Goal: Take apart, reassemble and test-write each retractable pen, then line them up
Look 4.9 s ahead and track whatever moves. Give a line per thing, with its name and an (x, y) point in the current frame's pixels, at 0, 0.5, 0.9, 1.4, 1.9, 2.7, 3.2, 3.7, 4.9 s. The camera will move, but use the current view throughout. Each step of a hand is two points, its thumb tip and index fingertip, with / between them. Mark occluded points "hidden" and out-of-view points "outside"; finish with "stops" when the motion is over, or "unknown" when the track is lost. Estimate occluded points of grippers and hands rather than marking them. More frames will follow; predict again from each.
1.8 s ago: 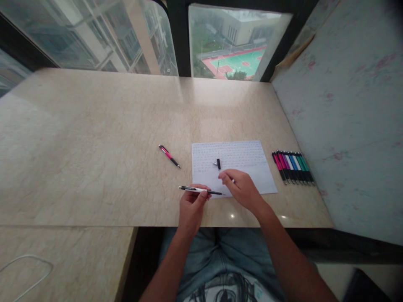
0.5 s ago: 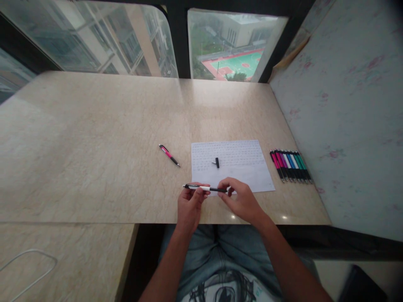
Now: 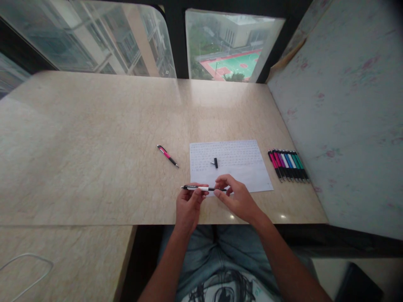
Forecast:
white pen barrel with black clip: (196, 188) (193, 188) (186, 185) (191, 187) (194, 185) (194, 185) (192, 184) (194, 184) (197, 184)
slim black pen tube: (219, 190) (222, 187) (234, 171) (219, 161) stops
thin pen ink refill: hidden (209, 188) (204, 183) (209, 187) (212, 189) (212, 188) (234, 179) (224, 163) (223, 163)
left hand: (201, 189)/(199, 187) (197, 188)/(195, 186) (187, 185)/(188, 185) (196, 188)/(195, 185) (200, 187)/(198, 185) (198, 186)/(197, 184) (197, 185)/(196, 184) (198, 186)/(198, 184) (202, 184)/(202, 184)
right hand: (217, 191)/(216, 189) (228, 190)/(224, 190) (240, 175)/(237, 172) (224, 165)/(222, 166) (221, 191)/(217, 192) (220, 175)/(216, 179) (241, 186)/(238, 187) (229, 171)/(226, 173) (229, 164)/(225, 162)

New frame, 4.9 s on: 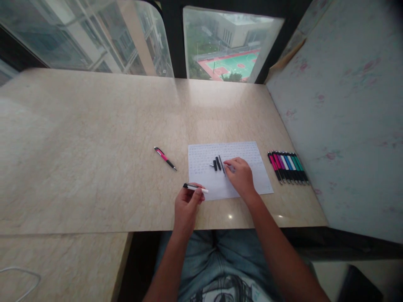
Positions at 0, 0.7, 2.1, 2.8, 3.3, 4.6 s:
white pen barrel with black clip: (195, 188) (213, 186) (232, 166) (213, 177) (196, 186) (194, 185)
left hand: (201, 188)/(200, 188) (216, 192)/(215, 190) (210, 201)/(213, 204) (205, 195)/(207, 189) (199, 188)/(200, 190) (197, 187)/(197, 187)
right hand: (228, 166)/(224, 164) (225, 195)/(220, 192) (239, 179)/(237, 182) (223, 186)/(222, 186) (229, 179)/(223, 179) (227, 171)/(223, 171)

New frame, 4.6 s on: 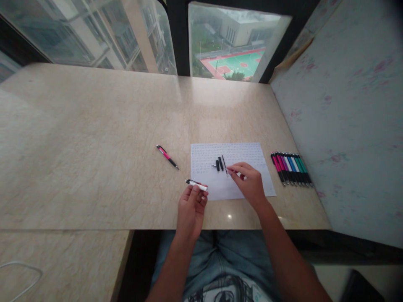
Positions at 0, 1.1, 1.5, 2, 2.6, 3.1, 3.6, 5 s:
slim black pen tube: (221, 164) (221, 164) (221, 164) (221, 164) (221, 164) (221, 164) (221, 164) (229, 166)
thin pen ink refill: (225, 164) (224, 165) (225, 181) (218, 188) (212, 187) (211, 185) (212, 184) (209, 183)
small pen spring: hidden hidden hidden hidden (224, 164) (224, 174) (226, 184) (216, 183)
right hand: (230, 172)/(226, 171) (231, 172)/(231, 174) (237, 190)/(235, 188) (234, 191)/(231, 194) (228, 169)/(223, 161) (227, 173)/(227, 174) (230, 186)/(231, 185) (234, 171)/(230, 168)

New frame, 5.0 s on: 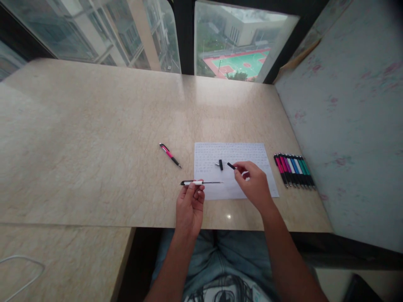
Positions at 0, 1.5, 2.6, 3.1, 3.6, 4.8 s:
white pen barrel with black clip: (192, 183) (205, 187) stops
slim black pen tube: (232, 166) (223, 188) (220, 191) (224, 193) (221, 192) (221, 194)
left hand: (194, 183)/(195, 183) (210, 189)/(207, 185) stops
right hand: (237, 171)/(232, 167) (231, 188)/(227, 184) (225, 192)/(227, 197) (222, 194)/(225, 194) (221, 195)/(224, 200) (222, 190)/(225, 203)

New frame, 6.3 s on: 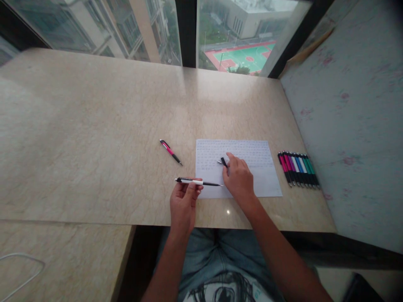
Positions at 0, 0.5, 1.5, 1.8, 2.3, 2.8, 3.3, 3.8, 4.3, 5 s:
white pen barrel with black clip: (190, 181) (187, 181) (191, 182) (192, 182) (197, 184) (199, 185) (200, 186) (207, 186) (244, 176) (255, 167)
black rubber pen grip: (224, 163) (229, 184) (211, 183) (212, 183) (218, 186) (221, 187) (222, 189) (222, 198) (235, 192) (242, 181)
silver pen tip cone: (219, 163) (219, 163) (221, 163) (231, 184) (228, 187) (229, 188) (230, 190) (230, 194) (230, 199) (235, 188)
left hand: (195, 183)/(193, 181) (192, 182)/(191, 181) (196, 183)/(195, 181) (197, 183)/(196, 182) (202, 186)/(201, 183) (206, 187)/(203, 184) (207, 188)/(204, 185) (214, 191)/(212, 189) (204, 192)/(206, 183) (206, 198)/(208, 193)
right hand: (227, 168)/(226, 155) (238, 187)/(232, 186) (224, 166)/(220, 166) (231, 186)/(233, 186) (228, 188)/(226, 190) (230, 186)/(228, 182) (231, 187)/(233, 200) (224, 201)/(222, 191) (235, 190)/(238, 172) (244, 181)/(265, 158)

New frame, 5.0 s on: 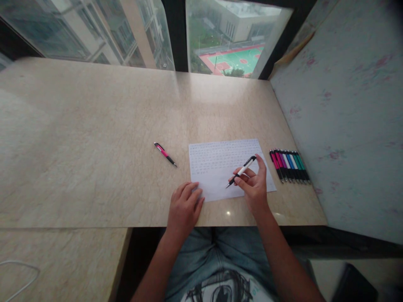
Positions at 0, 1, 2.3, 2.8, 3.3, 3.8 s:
white pen barrel with black clip: (246, 165) (239, 176) (241, 176) (237, 175) stops
black rubber pen grip: (234, 179) (223, 173) (226, 169) (222, 173) stops
silver pen tip cone: (228, 186) (212, 172) (216, 164) (212, 172) stops
right hand: (237, 179)/(256, 156) (214, 165)/(217, 175) (219, 163)/(219, 167) (212, 166)/(216, 176) stops

